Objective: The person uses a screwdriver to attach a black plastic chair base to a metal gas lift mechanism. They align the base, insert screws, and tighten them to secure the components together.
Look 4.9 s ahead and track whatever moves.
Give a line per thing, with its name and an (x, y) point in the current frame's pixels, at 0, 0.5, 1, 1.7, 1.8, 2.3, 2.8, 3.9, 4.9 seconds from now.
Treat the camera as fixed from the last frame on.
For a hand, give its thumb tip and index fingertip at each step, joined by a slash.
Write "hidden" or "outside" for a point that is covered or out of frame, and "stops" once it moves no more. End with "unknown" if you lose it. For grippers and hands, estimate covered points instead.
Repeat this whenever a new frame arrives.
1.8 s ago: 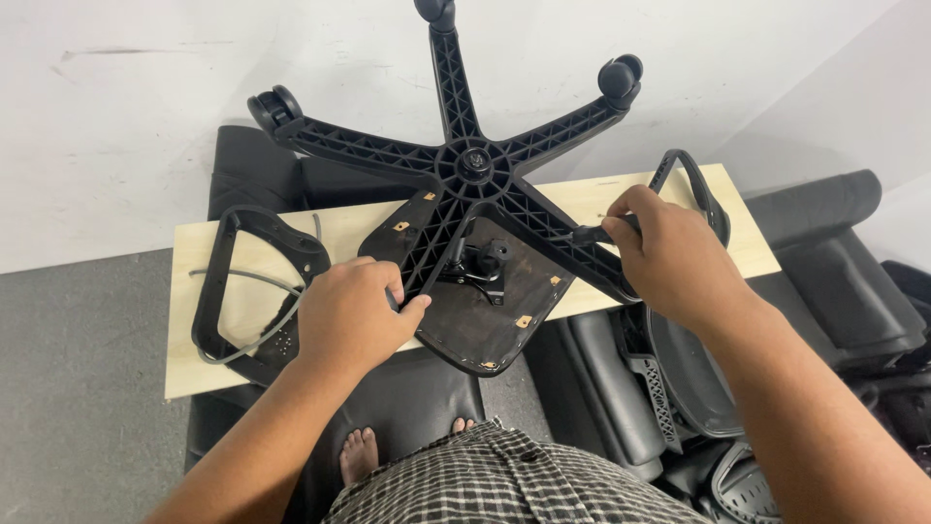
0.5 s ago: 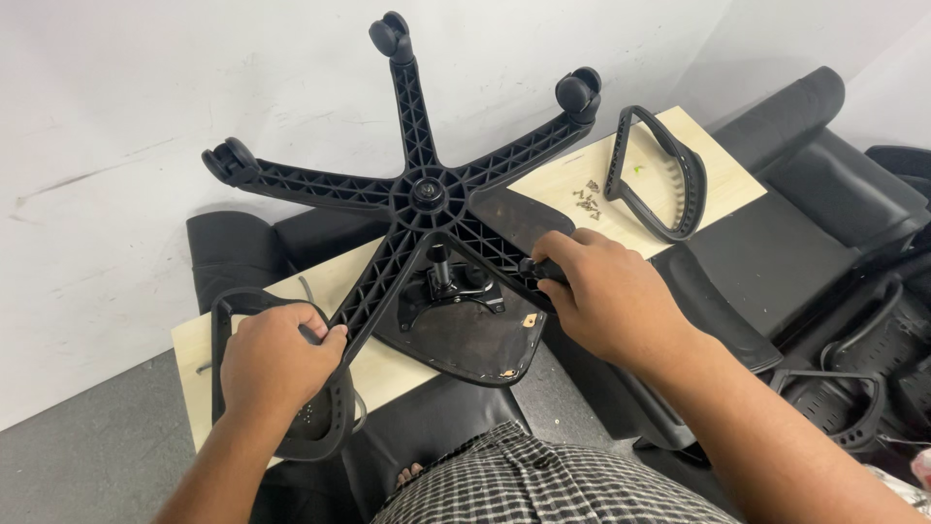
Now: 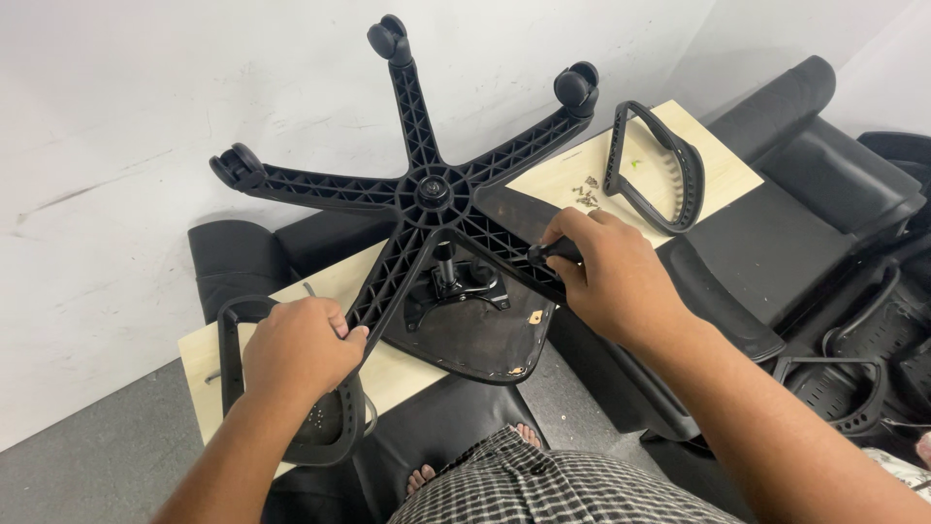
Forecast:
black-handled screwdriver: (553, 252) (574, 214) (527, 224) (550, 212) (544, 196) (503, 172) (475, 191) (476, 202) hidden
left hand: (363, 336)/(339, 344) (415, 313)/(375, 270) (405, 353)/(367, 243) (401, 339)/(373, 254) (407, 340)/(374, 258) (410, 342)/(375, 269) (406, 346)/(375, 259) (418, 337)/(375, 261) (413, 330)/(373, 259)
right hand: (554, 266)/(555, 240) (584, 225)/(596, 206) (542, 240)/(536, 213) (571, 221)/(562, 204) (562, 204)/(555, 187) (521, 179)/(515, 162) (499, 211)/(486, 191) (482, 209)/(491, 196) (461, 232)/(469, 230)

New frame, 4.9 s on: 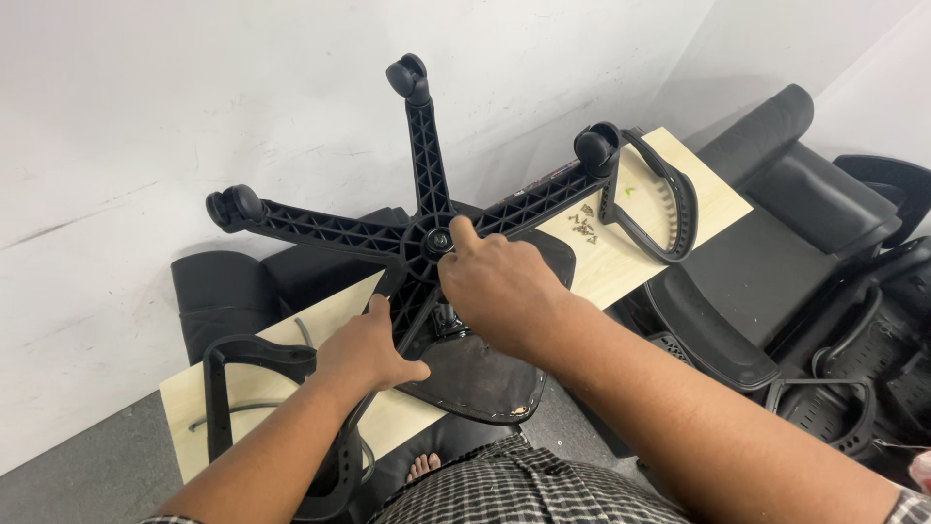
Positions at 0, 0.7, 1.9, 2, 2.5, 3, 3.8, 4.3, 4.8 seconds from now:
left hand: (418, 377)/(373, 301) (416, 375)/(376, 309) (413, 382)/(373, 311) stops
right hand: (471, 286)/(478, 283) (481, 290)/(481, 287) (468, 297)/(476, 269) (470, 281)/(479, 264) (498, 269)/(499, 258) (499, 269)/(494, 258) (501, 269)/(483, 253) (499, 276)/(487, 257) (492, 266)/(482, 252)

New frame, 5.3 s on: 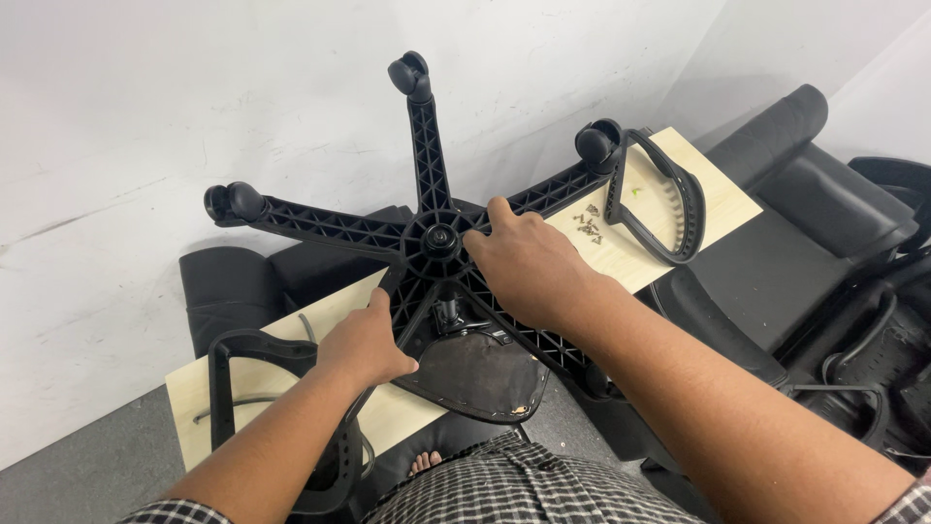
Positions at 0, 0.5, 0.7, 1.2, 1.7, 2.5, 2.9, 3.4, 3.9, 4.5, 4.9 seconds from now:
left hand: (408, 368)/(376, 307) (409, 367)/(376, 306) (415, 371)/(376, 306) (422, 376)/(377, 301) (419, 377)/(378, 302) (420, 374)/(374, 296) (423, 377)/(375, 299) (416, 372)/(376, 298) (416, 369)/(378, 298) (389, 365)/(376, 302) (382, 361)/(375, 303)
right hand: (499, 261)/(489, 249) (498, 263)/(486, 251) (499, 259)/(485, 246) (490, 266)/(487, 259) (477, 280)/(463, 260) (491, 277)/(473, 247) (449, 256)/(482, 255) (462, 276)/(438, 253) (485, 284)/(459, 264) (452, 245)/(483, 248) (555, 243)/(566, 244)

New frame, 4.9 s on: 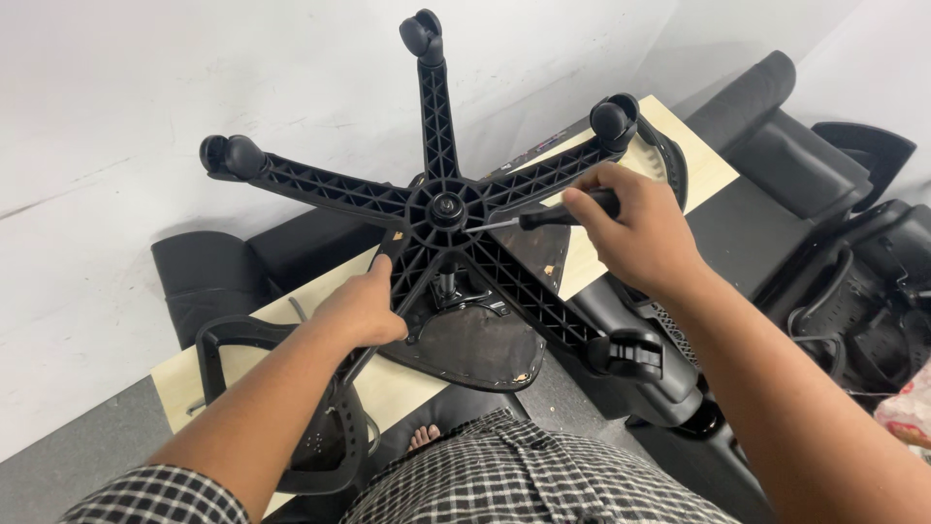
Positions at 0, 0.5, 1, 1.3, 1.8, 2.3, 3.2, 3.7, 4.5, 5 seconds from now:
black five-legged chair base with casters: (447, 211) (438, 213) (432, 208) (429, 211) (439, 191) (451, 190) (446, 194) (442, 196) (433, 194) (431, 192)
black-handled screwdriver: (538, 218) (575, 208) (583, 222) (571, 228) (534, 288) (509, 303) (498, 293) (486, 305) (543, 253) (485, 289)
chair seat with gas lift mechanism: (468, 291) (445, 291) (436, 287) (436, 291) (470, 275) (479, 270) (468, 274) (468, 274) (450, 277) (452, 278)
left hand: (392, 333)/(379, 276) (351, 303)/(358, 235) (342, 273)/(338, 232) (349, 269)/(335, 222) (408, 264)/(385, 247) (398, 330)/(376, 221) (360, 351)/(352, 259) (333, 336)/(325, 298) (356, 358)/(344, 336) (360, 313)/(336, 275)
right hand: (570, 198)/(578, 200) (615, 222)/(619, 203) (628, 213)/(627, 212) (618, 227)/(618, 229) (576, 280)/(586, 277) (572, 302)/(566, 290) (541, 308)/(553, 283) (527, 321)/(522, 299) (588, 267)/(580, 252) (534, 302)/(525, 282)

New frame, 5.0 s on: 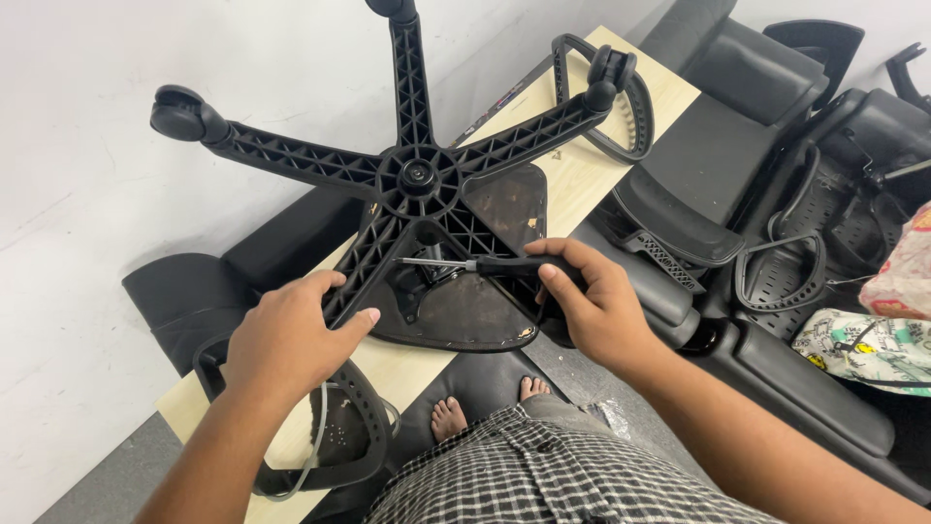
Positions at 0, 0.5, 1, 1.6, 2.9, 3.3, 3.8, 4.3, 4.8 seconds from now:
black-handled screwdriver: (490, 266) (466, 272) (528, 236) (589, 178) (558, 235) (554, 241) (602, 172) (490, 149) (488, 123)
left hand: (370, 316)/(336, 283) (510, 316)/(504, 304) (530, 380)/(537, 348) (455, 397)/(473, 376) (395, 381)/(358, 378) (375, 326)/(338, 262) (405, 377)/(345, 293) (434, 385)/(353, 290) (435, 394)/(360, 292)
right hand: (543, 269)/(528, 252) (525, 276)/(507, 273) (573, 236)/(564, 227) (633, 180)/(632, 166) (589, 250)/(592, 223) (580, 249)/(577, 224) (640, 162)/(638, 139) (514, 139)/(504, 121) (511, 108)/(499, 93)

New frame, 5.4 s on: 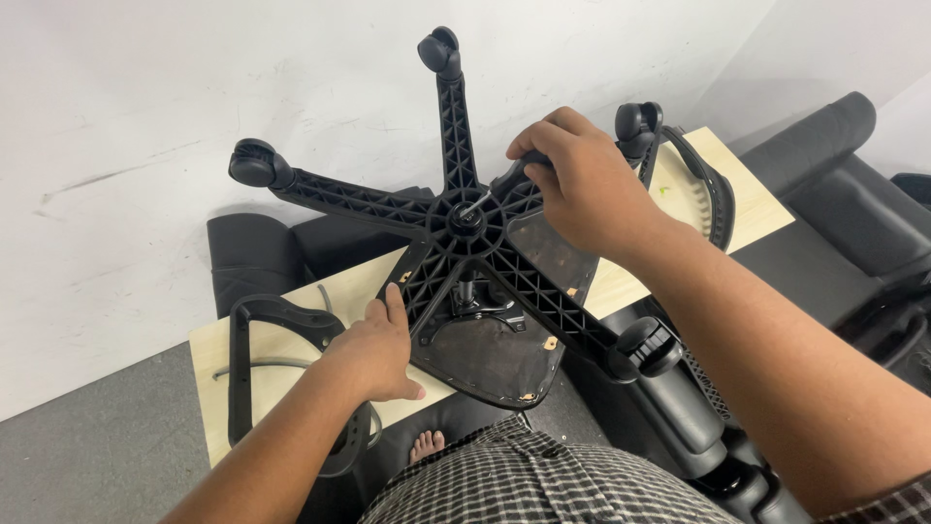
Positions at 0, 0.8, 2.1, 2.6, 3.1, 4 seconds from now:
black-handled screwdriver: (506, 183) (501, 180) (509, 179) (488, 179) (474, 182) (493, 185)
left hand: (416, 400)/(385, 287) (457, 223)/(455, 200) (462, 218)/(461, 209) (465, 214)/(459, 211) (464, 213)/(456, 219) (478, 211)/(466, 173)
right hand: (530, 168)/(516, 157) (532, 169)/(518, 154) (530, 159)/(528, 142) (514, 163)/(508, 149) (516, 176)/(489, 163) (508, 158)/(508, 164)

